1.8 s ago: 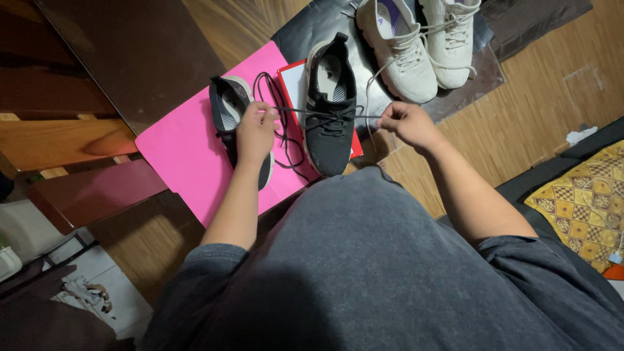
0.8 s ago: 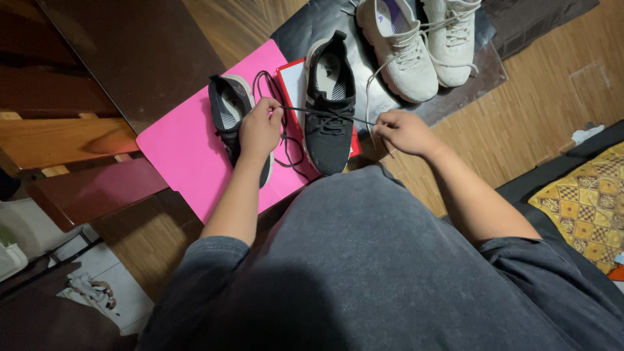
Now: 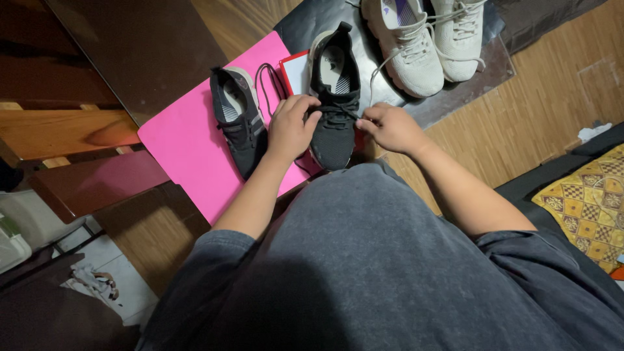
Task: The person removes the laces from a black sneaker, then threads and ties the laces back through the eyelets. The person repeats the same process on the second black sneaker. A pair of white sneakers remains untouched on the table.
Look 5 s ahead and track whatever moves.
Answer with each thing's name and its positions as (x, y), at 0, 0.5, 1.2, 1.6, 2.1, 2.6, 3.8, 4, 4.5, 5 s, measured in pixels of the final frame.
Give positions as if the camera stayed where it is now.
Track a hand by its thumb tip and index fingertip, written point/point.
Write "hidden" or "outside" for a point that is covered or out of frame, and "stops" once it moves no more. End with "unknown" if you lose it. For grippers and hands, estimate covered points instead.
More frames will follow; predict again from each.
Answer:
black sneaker with grey stripes: (333, 100) (335, 102) (357, 96) (371, 92) (378, 90) (378, 92) (383, 91) (379, 94) stops
black shoelace: (334, 110) (336, 112) (362, 105) (374, 99) (380, 94) (381, 98) (386, 95) (382, 98) (378, 105) (378, 104)
left hand: (318, 115)/(316, 102) (317, 113)/(314, 109) (349, 108)/(346, 112) (353, 97)/(343, 96) (369, 102)/(367, 103) (370, 97)/(363, 95) (360, 95)/(364, 92) (361, 99)/(365, 99) (350, 104)/(352, 105) (347, 104)/(347, 103)
right hand: (357, 124)/(365, 123) (378, 139)/(378, 140) (382, 103)/(385, 104) (399, 97)/(402, 98) (400, 93)/(399, 93) (401, 92)/(402, 98) (412, 79)/(413, 88) (410, 87)/(412, 94) (408, 100)/(416, 105) (407, 91)/(414, 100)

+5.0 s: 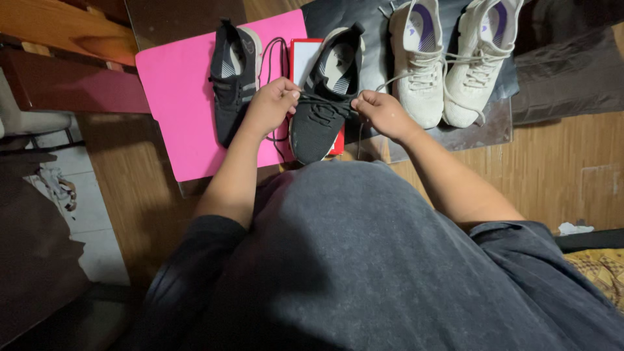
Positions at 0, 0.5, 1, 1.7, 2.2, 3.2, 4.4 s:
left hand: (298, 94)/(299, 93) (299, 96)/(300, 93) (299, 95)/(298, 90) (294, 85)/(292, 80) (296, 93)/(299, 83) (309, 127)/(305, 121) (306, 118)/(298, 107)
right hand: (352, 102)/(358, 114) (360, 113)/(365, 118) (357, 108)/(365, 106) (360, 110)/(366, 108) (362, 90)/(360, 58) (333, 133)/(343, 137) (334, 121)/(340, 127)

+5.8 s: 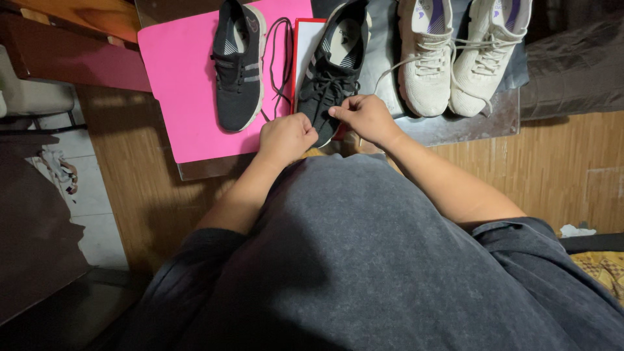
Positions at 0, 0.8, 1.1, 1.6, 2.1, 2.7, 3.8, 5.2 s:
left hand: (314, 132)/(306, 132) (312, 95)/(303, 77) (302, 81)/(300, 76) (302, 81)/(296, 80) (298, 75)/(294, 74) (299, 65)/(299, 62) (295, 65)/(294, 63) (297, 99)/(296, 79)
right hand: (331, 111)/(345, 120) (357, 90)/(366, 75) (364, 85)/(366, 88) (366, 84)/(366, 90) (369, 78)/(366, 85) (366, 78)/(362, 86) (377, 74)/(380, 83) (350, 108)/(359, 92)

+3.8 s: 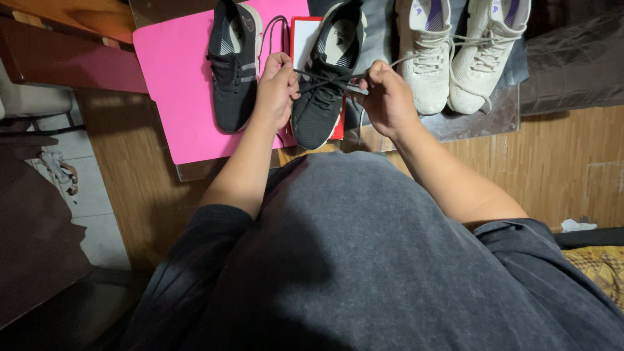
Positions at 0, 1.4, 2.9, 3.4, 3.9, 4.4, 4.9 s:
black shoelace: (327, 83) (327, 83) (328, 85) (332, 83) (328, 84) (333, 70) (331, 72)
left hand: (292, 63)/(291, 61) (295, 98)/(294, 78) (304, 89)/(298, 73) (305, 69)/(298, 56) (293, 78)/(297, 72) (296, 80)/(305, 72) (282, 83)/(287, 70)
right hand: (374, 71)/(378, 80) (348, 106)/(357, 90) (360, 90)/(361, 97) (359, 91)/(358, 92) (379, 74)/(356, 81) (380, 66)/(350, 74) (379, 74)/(348, 75)

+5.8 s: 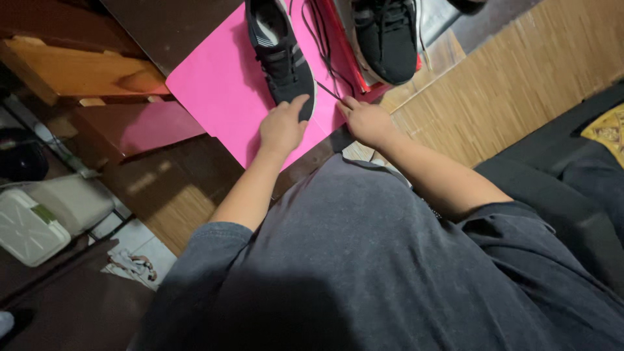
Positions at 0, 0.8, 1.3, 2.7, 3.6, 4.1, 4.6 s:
black sneaker with grey stripes: (382, 27) (382, 27) (382, 27) outside (507, 102) (551, 159) (532, 154)
black sneaker with grey stripes: (281, 57) (287, 46) (293, 38) (302, 47) stops
black shoelace: (384, 14) (384, 14) (384, 14) outside (532, 90) (577, 144) (565, 141)
left hand: (308, 125)/(306, 97) (310, 95)/(261, 67) (282, 68)/(276, 74) (368, 39)/(354, 21) (569, 86)/(608, 118) outside (602, 152)/outside
right hand: (349, 117)/(338, 102) (376, 129)/(374, 115) (370, 127)/(364, 107) (397, 46)/(399, 41) outside outside (617, 276)/outside

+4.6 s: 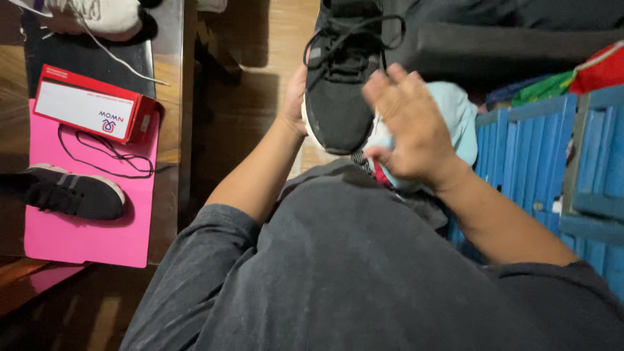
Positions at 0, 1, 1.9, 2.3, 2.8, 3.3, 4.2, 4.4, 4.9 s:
black sneaker with grey stripes: (343, 70) (360, 72) (282, 58) (208, 61) (176, 58) (159, 103) (94, 132) (103, 127) (130, 130)
black shoelace: (348, 42) (359, 67) (292, 62) (268, 75) (232, 69) hidden hidden hidden hidden
left hand: (311, 60)/(331, 45) (318, 43)/(364, 59) (253, 58)/(301, 55) (240, 102)/(226, 67) (230, 104)/(198, 65) (90, 70)/(111, 62) (78, 157)/(57, 92) (74, 151)/(55, 92) (66, 143)/(64, 88)
right hand: (355, 151)/(359, 99) (374, 19)/(375, 4) (304, 14)/(301, 6) (206, 42)/(211, 29) (164, 44)/(152, 38) (181, 100)/(172, 89) (176, 119)/(153, 103) (157, 113)/(146, 94) (137, 105)/(131, 97)

